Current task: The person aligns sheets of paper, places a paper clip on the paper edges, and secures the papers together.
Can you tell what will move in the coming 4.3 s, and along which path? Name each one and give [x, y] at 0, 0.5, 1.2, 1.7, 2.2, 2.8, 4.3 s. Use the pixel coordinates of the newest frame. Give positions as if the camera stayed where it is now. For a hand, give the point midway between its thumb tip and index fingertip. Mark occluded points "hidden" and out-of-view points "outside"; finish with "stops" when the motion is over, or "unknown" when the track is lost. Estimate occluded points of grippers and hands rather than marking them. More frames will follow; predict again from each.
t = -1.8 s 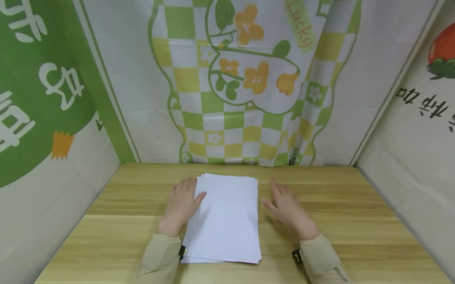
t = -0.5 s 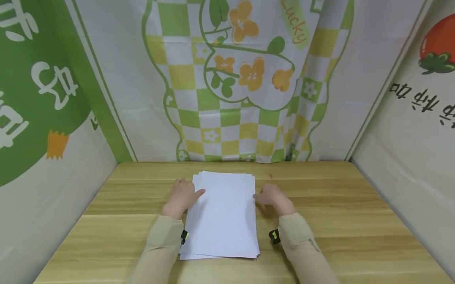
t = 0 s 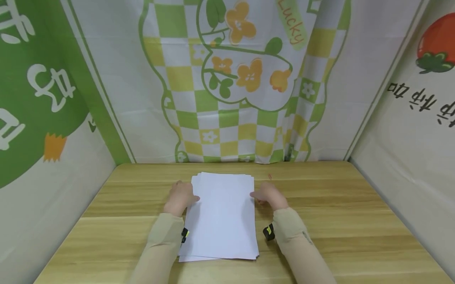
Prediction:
right hand: [248, 196] [246, 195] [243, 194] [242, 194] [242, 193] stops

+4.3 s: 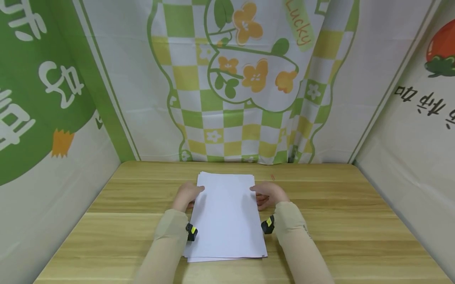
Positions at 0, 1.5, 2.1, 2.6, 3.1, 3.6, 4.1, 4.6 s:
stack of white paper sheets: [226, 214] [227, 215] [228, 214] [228, 213] [229, 210] [229, 207] stops

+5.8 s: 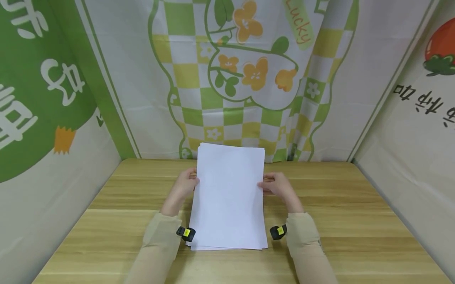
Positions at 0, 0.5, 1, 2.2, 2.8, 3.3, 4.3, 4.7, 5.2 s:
stack of white paper sheets: [229, 196] [229, 193] [229, 190] [228, 178] [229, 173] stops
left hand: [194, 174] [195, 171] [194, 171] [194, 161] [194, 159] [193, 158] [191, 157] [193, 157] [194, 160]
right hand: [253, 180] [252, 176] [251, 172] [252, 164] stops

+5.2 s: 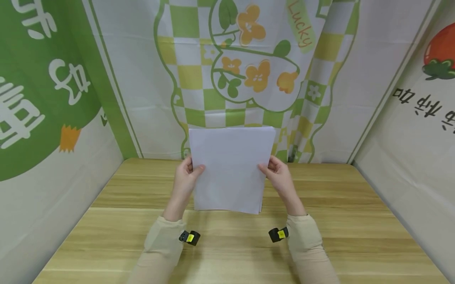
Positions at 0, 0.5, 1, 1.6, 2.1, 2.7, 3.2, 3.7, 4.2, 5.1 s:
left hand: [197, 159] [199, 163] [200, 167] [200, 169] [202, 168] [200, 166] stops
right hand: [253, 161] [252, 164] [250, 168] stops

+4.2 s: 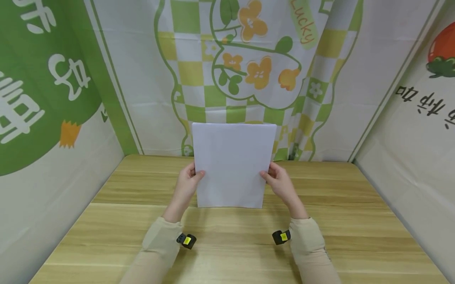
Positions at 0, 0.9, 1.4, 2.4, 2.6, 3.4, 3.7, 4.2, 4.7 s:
left hand: [199, 166] [198, 165] [198, 166] [197, 177] stops
right hand: [253, 167] [253, 166] [254, 166] [251, 179] [251, 179] [252, 179] [252, 177] stops

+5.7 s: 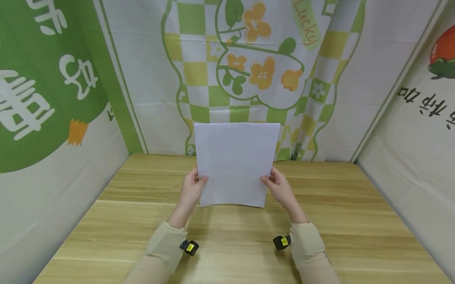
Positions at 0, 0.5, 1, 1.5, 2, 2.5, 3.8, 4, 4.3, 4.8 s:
left hand: [202, 171] [202, 169] [201, 166] [201, 166] [202, 164] [202, 160] [201, 156] [200, 155] [200, 153] [200, 149]
right hand: [254, 172] [254, 168] [255, 166] [254, 165] [256, 165] [258, 162] [259, 158] [259, 157] [260, 154] [262, 150]

